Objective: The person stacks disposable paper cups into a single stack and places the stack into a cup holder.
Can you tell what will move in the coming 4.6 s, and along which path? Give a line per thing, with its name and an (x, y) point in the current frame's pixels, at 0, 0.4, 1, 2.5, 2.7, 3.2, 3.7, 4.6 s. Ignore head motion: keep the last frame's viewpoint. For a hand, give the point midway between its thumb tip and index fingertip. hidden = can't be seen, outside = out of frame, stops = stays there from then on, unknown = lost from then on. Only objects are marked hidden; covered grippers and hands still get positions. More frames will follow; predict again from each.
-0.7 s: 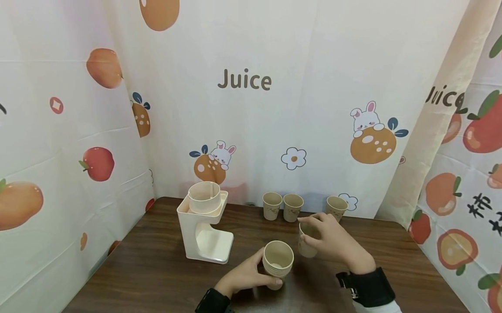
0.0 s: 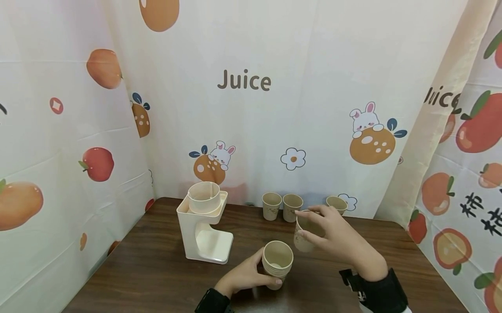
beige paper cup: (305, 233) (298, 236) (286, 244) (276, 257) stops
right hand: (298, 226) (292, 230) (278, 241) (266, 258) stops

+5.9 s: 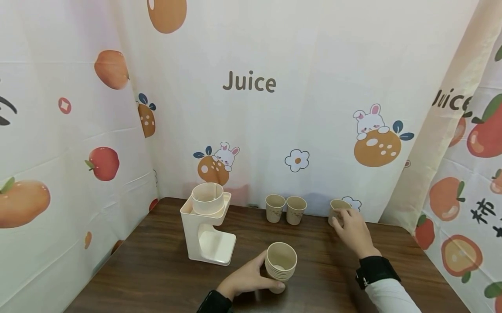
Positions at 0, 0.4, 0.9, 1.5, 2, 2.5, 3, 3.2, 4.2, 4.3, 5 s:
beige paper cup: (338, 210) (338, 210) (336, 214) (335, 215) (335, 216) (333, 220) (331, 226) (330, 230) (319, 248) (317, 250) (311, 256)
right hand: (336, 217) (340, 213) (337, 207) (333, 206) (331, 206) (329, 210) (327, 215) (326, 219) (310, 239) (308, 241) (303, 250)

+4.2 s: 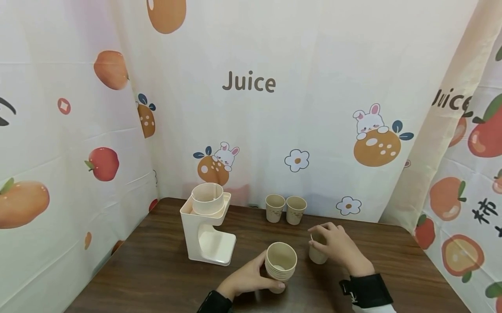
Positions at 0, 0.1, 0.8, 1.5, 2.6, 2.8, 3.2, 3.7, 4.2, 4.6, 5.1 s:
beige paper cup: (318, 248) (316, 250) (312, 256) (310, 251) (305, 237) (297, 239) (286, 247) (283, 251) (279, 258) stops
right hand: (310, 239) (308, 242) (303, 250) (303, 243) (302, 235) (293, 238) (279, 245) (273, 252) (267, 262) (267, 264) (271, 261)

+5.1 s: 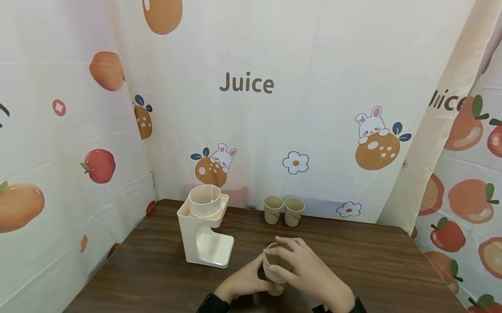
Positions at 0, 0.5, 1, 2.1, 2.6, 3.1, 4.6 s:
beige paper cup: (293, 212) (293, 212) (293, 212) (290, 212) (290, 213) (289, 213) (297, 236)
right hand: (269, 263) (284, 251) (293, 238) (289, 210) (287, 206) (286, 206) (290, 228)

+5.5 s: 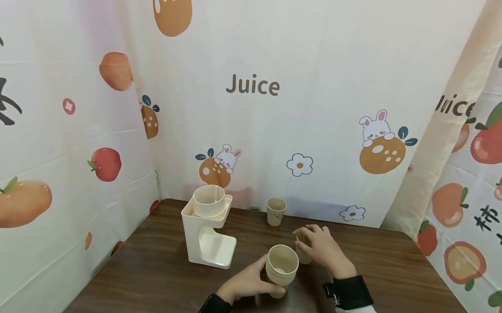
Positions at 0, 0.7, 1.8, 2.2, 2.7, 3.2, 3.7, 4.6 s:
beige paper cup: (304, 249) (305, 251) (307, 237) (297, 241) (287, 250) (282, 255) (279, 261) (282, 262)
right hand: (296, 241) (298, 241) (306, 231) (296, 236) (280, 246) (271, 256) (268, 264) (281, 247)

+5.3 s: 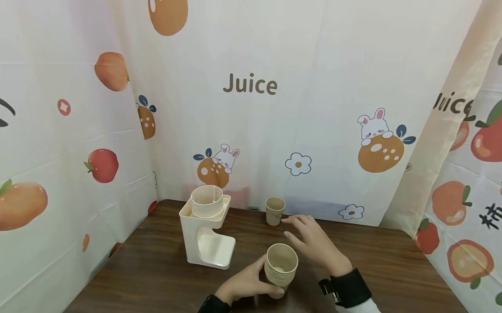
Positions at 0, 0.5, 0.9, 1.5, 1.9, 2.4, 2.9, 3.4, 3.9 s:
beige paper cup: (275, 211) (275, 211) (275, 211) (271, 212) (271, 212) (272, 214) (276, 219) (284, 230) (293, 239)
right hand: (284, 230) (279, 219) (274, 214) (267, 207) (265, 204) (265, 207) (268, 213) (277, 227) (286, 240)

